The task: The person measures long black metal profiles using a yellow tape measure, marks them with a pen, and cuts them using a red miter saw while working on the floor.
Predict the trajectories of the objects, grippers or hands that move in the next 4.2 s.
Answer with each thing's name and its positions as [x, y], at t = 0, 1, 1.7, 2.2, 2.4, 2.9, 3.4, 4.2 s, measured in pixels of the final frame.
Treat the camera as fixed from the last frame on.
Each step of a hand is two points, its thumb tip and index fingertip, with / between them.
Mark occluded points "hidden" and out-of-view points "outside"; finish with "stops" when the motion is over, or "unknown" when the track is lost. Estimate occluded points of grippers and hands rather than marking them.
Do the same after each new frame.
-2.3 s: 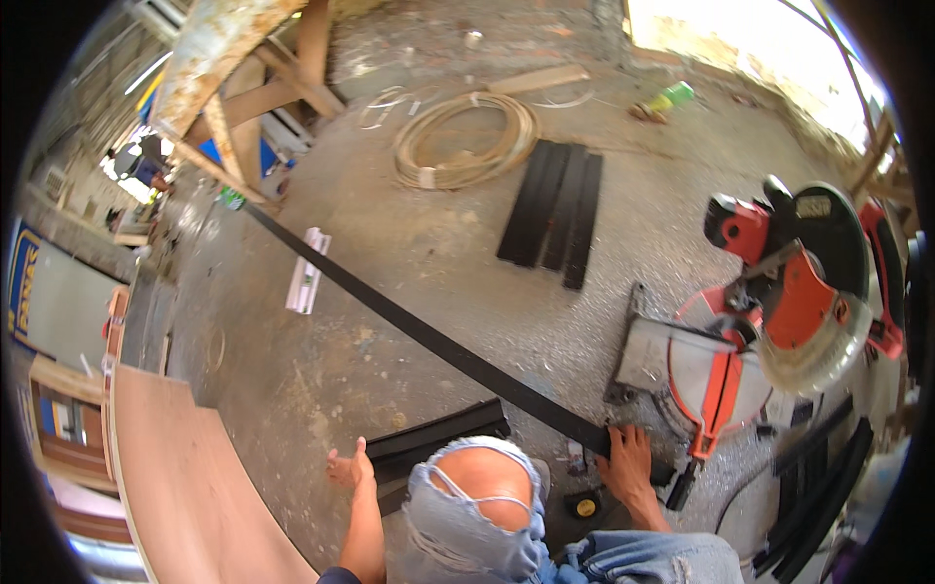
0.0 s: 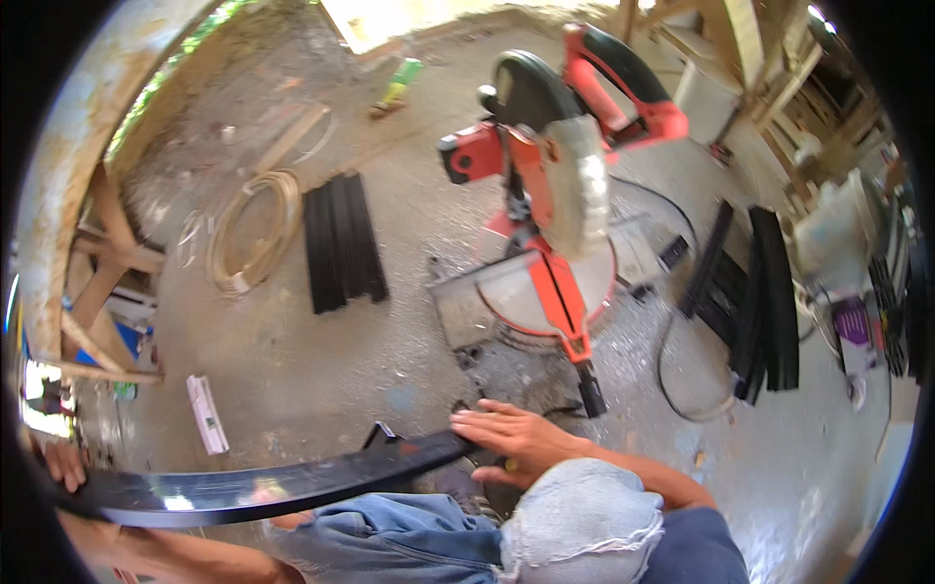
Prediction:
long black metal profile: [263, 493] [301, 341] [336, 337] [354, 333] [357, 332] [383, 321] [434, 321] [445, 314]
right hand: [480, 481]/[463, 418] [609, 298]/[619, 277] [592, 273]/[607, 260] [597, 277]/[605, 258] [599, 277]/[606, 256] [623, 271]/[634, 255] [640, 260]/[653, 240] [635, 255]/[652, 235]

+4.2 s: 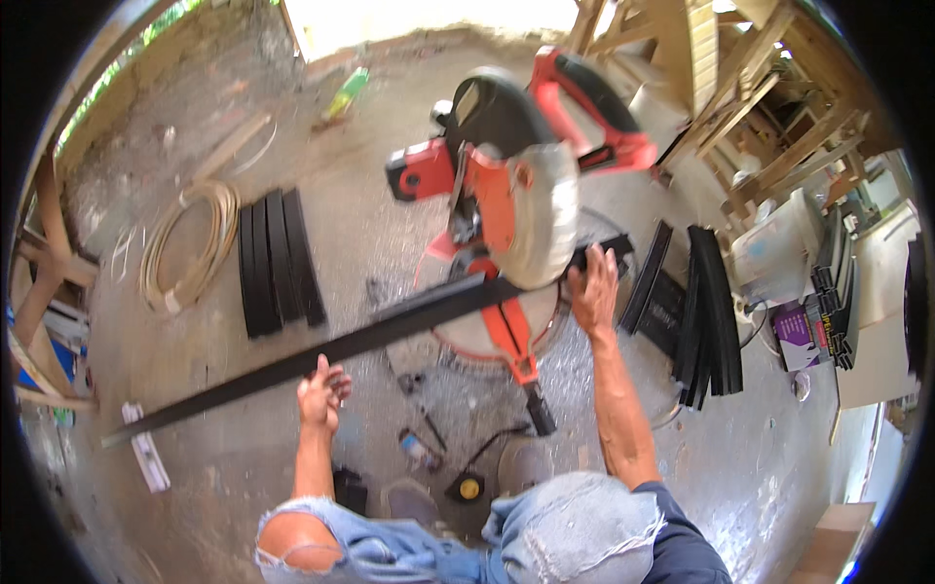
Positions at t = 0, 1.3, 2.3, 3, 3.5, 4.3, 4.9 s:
yellow and black tape measure: [466, 488] [433, 432] [477, 429] [277, 375] [285, 368] [292, 380] [287, 386]
left hand: [324, 359]/[330, 368] [440, 433]/[437, 405] [479, 449]/[461, 419] [271, 377]/[270, 374] [282, 369]/[281, 363] [294, 382]/[292, 367] [294, 386]/[292, 369]
right hand: [580, 270]/[596, 250] [435, 452]/[436, 416] [486, 434]/[488, 418] [642, 262]/[640, 268] [637, 246]/[637, 255] [654, 265]/[652, 266] [439, 444]/[454, 435]

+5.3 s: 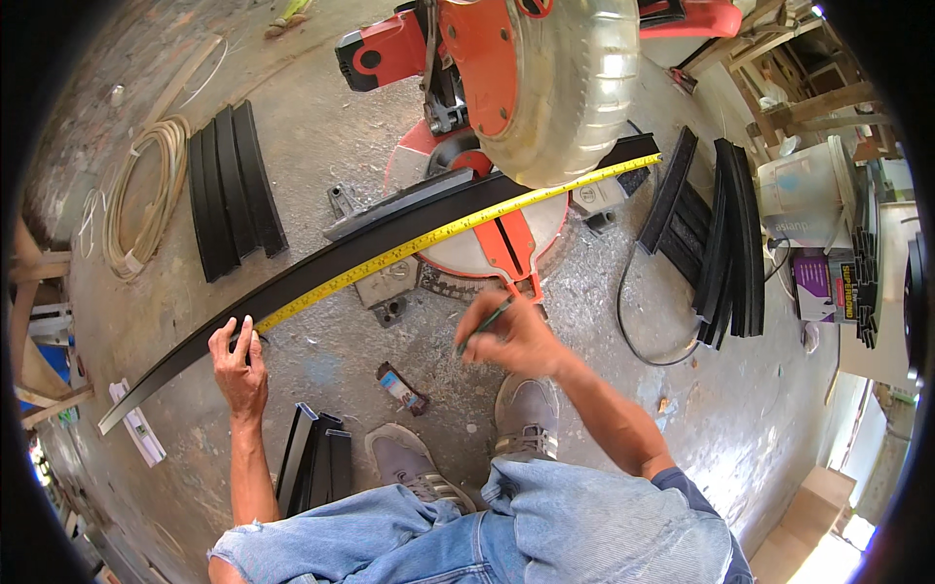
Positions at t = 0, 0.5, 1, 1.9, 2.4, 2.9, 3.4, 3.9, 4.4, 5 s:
yellow and black tape measure: [245, 337] [246, 339] [247, 339] [247, 338] [247, 339] [247, 339] [247, 340] [275, 352] [274, 401] [338, 387]
dark pen: [486, 323] [517, 190] [488, 201] [489, 203] [489, 202] [490, 202] [528, 208] [517, 329] [432, 356] [441, 398]
right hand: [472, 339]/[471, 338] [515, 189]/[511, 181] [474, 211]/[468, 207] [474, 215]/[469, 210] [474, 214]/[468, 209] [475, 214]/[470, 211] [508, 215]/[501, 211] [514, 328]/[506, 329] [425, 377]/[422, 374] [550, 265]/[554, 259]

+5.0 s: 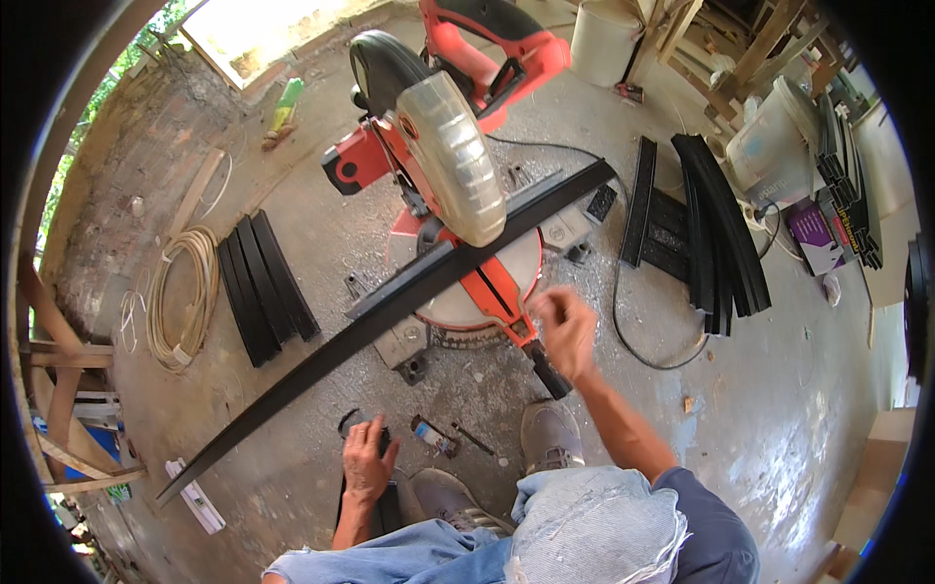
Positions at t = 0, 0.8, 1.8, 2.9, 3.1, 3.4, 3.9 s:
long black metal profile: [373, 324] [385, 318] [392, 309] [389, 312] [389, 306] [412, 290] [418, 291]
yellow and black tape measure: [377, 438] [396, 438] stops
left hand: [396, 444]/[381, 417] [295, 406]/[284, 376] [305, 401]/[296, 363] [311, 383]/[294, 335] [363, 348]/[363, 313] [431, 307]/[432, 281] [436, 302]/[435, 277]
right hand: [538, 303]/[541, 297] [577, 192]/[573, 202] [587, 182]/[584, 195] [584, 182]/[583, 194] [574, 181]/[575, 194] [580, 183]/[605, 198] outside

